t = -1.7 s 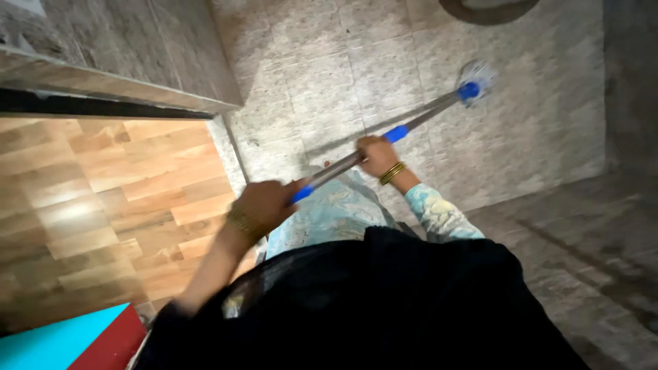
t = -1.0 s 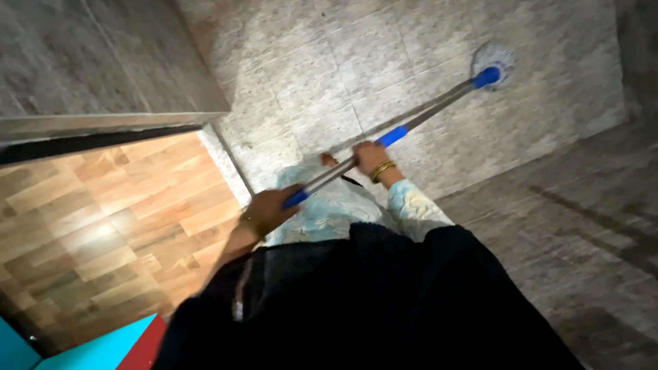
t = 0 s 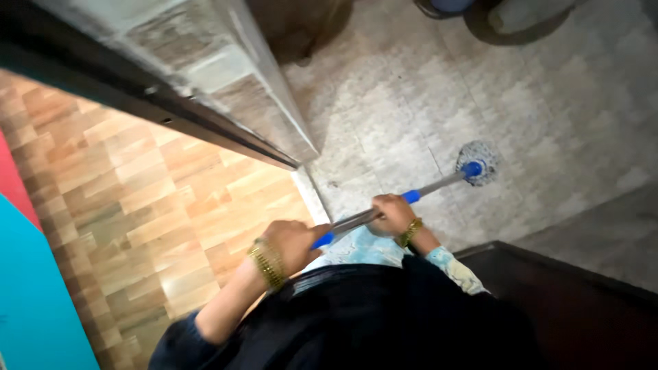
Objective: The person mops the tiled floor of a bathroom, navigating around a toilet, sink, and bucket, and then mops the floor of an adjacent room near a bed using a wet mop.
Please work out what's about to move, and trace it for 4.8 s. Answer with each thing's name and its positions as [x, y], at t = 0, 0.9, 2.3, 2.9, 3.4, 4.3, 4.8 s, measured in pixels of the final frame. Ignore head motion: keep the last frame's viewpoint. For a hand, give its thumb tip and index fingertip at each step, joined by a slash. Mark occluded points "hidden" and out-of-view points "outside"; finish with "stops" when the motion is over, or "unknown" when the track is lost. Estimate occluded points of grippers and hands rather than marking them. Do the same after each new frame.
spin mop with steel and blue handle: [409, 197] [390, 206] [264, 184] [293, 202] [203, 196] [163, 197] [123, 211]
left hand: [322, 252]/[331, 228] [302, 256]/[320, 226] [89, 216]/[134, 184] [195, 224]/[219, 207] outside/[49, 189] outside/[18, 177] outside
right hand: [376, 217]/[377, 212] [360, 221]/[366, 213] [218, 198]/[225, 191] [267, 210]/[269, 204] [161, 204]/[166, 199] [125, 198]/[130, 196] [81, 211]/[87, 210]

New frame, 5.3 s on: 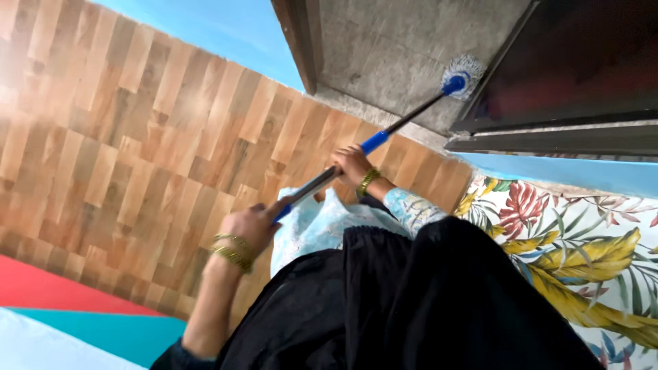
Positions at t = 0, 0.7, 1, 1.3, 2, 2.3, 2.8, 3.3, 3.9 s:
spin mop with steel and blue handle: [373, 143] [293, 155] [321, 152] [361, 159] [334, 153] [305, 169] [309, 172] [394, 160] [327, 176]
left hand: [279, 224]/[286, 196] [231, 319]/[225, 274] [238, 334]/[246, 280] [260, 295]/[263, 244] [142, 246]/[157, 248] outside outside [260, 278]/[279, 276] outside/[229, 367]
right hand: [332, 170]/[335, 166] [257, 209]/[273, 197] [279, 199]/[295, 195] [307, 191]/[326, 191] [347, 156]/[353, 145] [317, 149]/[321, 143] [325, 150]/[326, 146] [405, 152]/[407, 150] [336, 154]/[341, 147]

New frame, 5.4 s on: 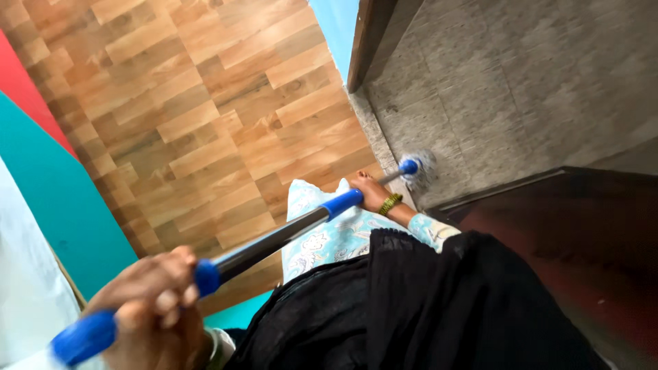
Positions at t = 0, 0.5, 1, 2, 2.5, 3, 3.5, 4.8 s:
spin mop with steel and blue handle: [342, 203] [325, 197] [346, 181] [362, 192] [428, 149] [516, 108] [417, 147] [483, 99]
right hand: [354, 196]/[354, 192] [328, 171]/[334, 164] [351, 158]/[356, 151] [371, 153]/[367, 147] [435, 126]/[432, 123] [517, 99]/[514, 102] [423, 118]/[419, 113] [484, 87]/[484, 83]

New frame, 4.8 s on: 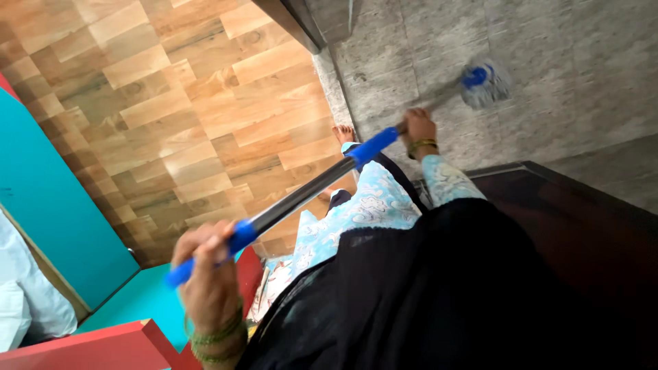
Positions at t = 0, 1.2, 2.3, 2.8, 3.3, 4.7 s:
spin mop with steel and blue handle: [372, 147] [406, 170] [345, 102] [386, 165] [268, 134] [331, 164]
left hand: [214, 246]/[219, 246] [274, 225]/[278, 226] [247, 222]/[234, 212] [327, 194]/[322, 188] [147, 227]/[154, 228] [293, 175]/[293, 176]
right hand: [402, 120]/[401, 117] [428, 150]/[429, 145] [364, 76]/[364, 67] [400, 150]/[410, 150] [311, 98]/[312, 88] [356, 149]/[361, 149]

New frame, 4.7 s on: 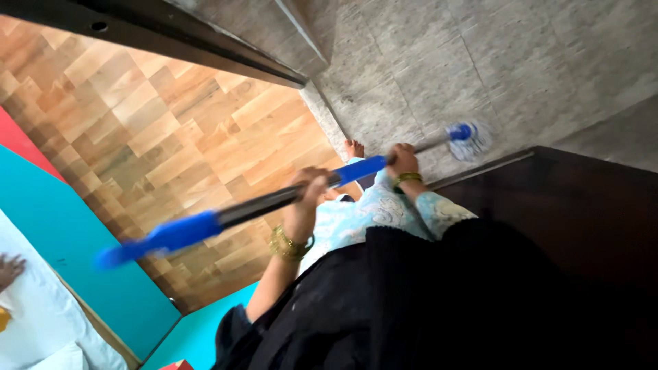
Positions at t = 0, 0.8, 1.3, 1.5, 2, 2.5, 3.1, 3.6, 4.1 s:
spin mop with steel and blue handle: [360, 170] [292, 165] [397, 174] [376, 167] [306, 153] [342, 146] [354, 143] [301, 117] [329, 130]
left hand: [322, 182]/[323, 184] [253, 198]/[251, 205] [364, 198]/[360, 199] [337, 184]/[338, 188] [257, 200]/[269, 193] [301, 187]/[304, 186] [285, 157]/[296, 161] [241, 168]/[248, 169] [277, 169]/[281, 169]
right hand: [384, 154]/[389, 152] [325, 140]/[331, 128] [420, 159]/[421, 146] [407, 162]/[409, 155] [335, 125]/[335, 119] [367, 122]/[367, 117] [375, 135]/[382, 129] [329, 96]/[324, 89] [349, 117]/[348, 106]

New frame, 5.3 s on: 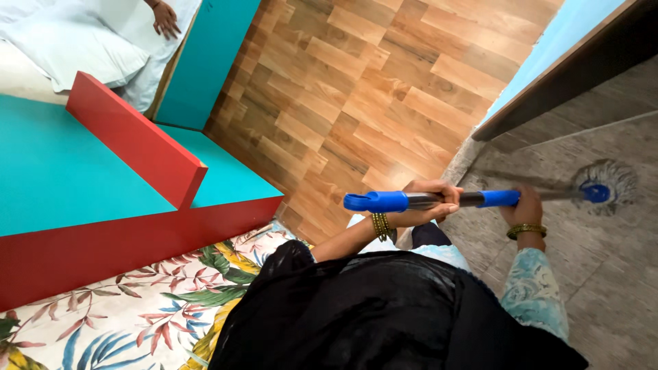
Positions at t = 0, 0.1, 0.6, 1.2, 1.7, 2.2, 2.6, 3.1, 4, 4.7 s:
spin mop with steel and blue handle: [499, 197] [497, 206] [473, 277] [456, 234] [459, 216] [479, 252] [502, 271] [524, 236] [621, 186] outside
left hand: [455, 208]/[449, 207] [451, 211]/[445, 209] [455, 252]/[447, 248] [407, 223]/[404, 223] [418, 252]/[412, 248] [443, 255]/[439, 249] [487, 258]/[484, 256] [496, 237]/[494, 236] [618, 191]/[617, 187] outside
right hand: [499, 196]/[511, 184] [495, 207]/[508, 194] [464, 272]/[477, 273] [459, 238]/[469, 231] [463, 206]/[468, 200] [471, 250]/[483, 245] [486, 268]/[493, 267] [514, 232]/[518, 230] [588, 187]/[594, 185] [657, 242]/[640, 240]

